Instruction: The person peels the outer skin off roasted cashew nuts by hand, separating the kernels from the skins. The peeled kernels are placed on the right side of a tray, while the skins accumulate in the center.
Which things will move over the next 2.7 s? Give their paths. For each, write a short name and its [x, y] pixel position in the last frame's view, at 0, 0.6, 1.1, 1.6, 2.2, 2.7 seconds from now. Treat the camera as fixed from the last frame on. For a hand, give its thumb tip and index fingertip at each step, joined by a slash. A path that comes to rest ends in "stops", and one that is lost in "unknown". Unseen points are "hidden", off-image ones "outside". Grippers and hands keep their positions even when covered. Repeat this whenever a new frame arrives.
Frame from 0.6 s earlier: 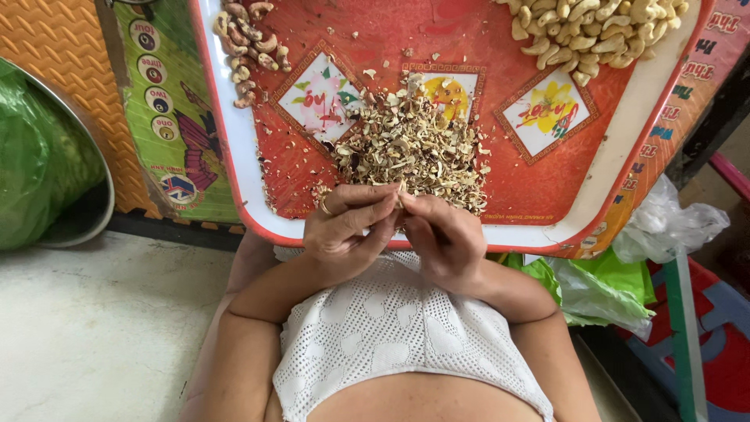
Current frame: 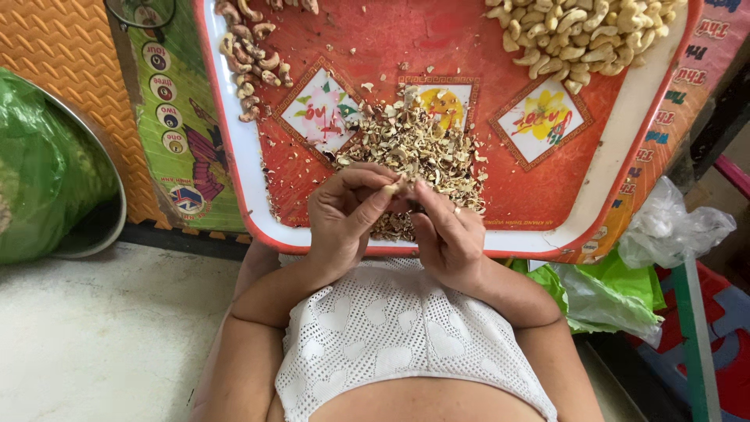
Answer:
cashew nut: [397, 188] [433, 183] hidden hidden hidden hidden
cashew nut: hidden hidden [360, 254] [395, 195] [425, 193] [420, 205]
left hand: [393, 192]/[389, 183] [426, 188]/[423, 174] [342, 167]/[344, 165] [377, 197]/[378, 182] [410, 206]/[416, 190] [404, 210]/[413, 201]
right hand: [417, 212]/[413, 181] [434, 192]/[440, 178] [369, 250]/[364, 248] [405, 199]/[417, 176] [440, 220]/[427, 193] [443, 220]/[426, 198]

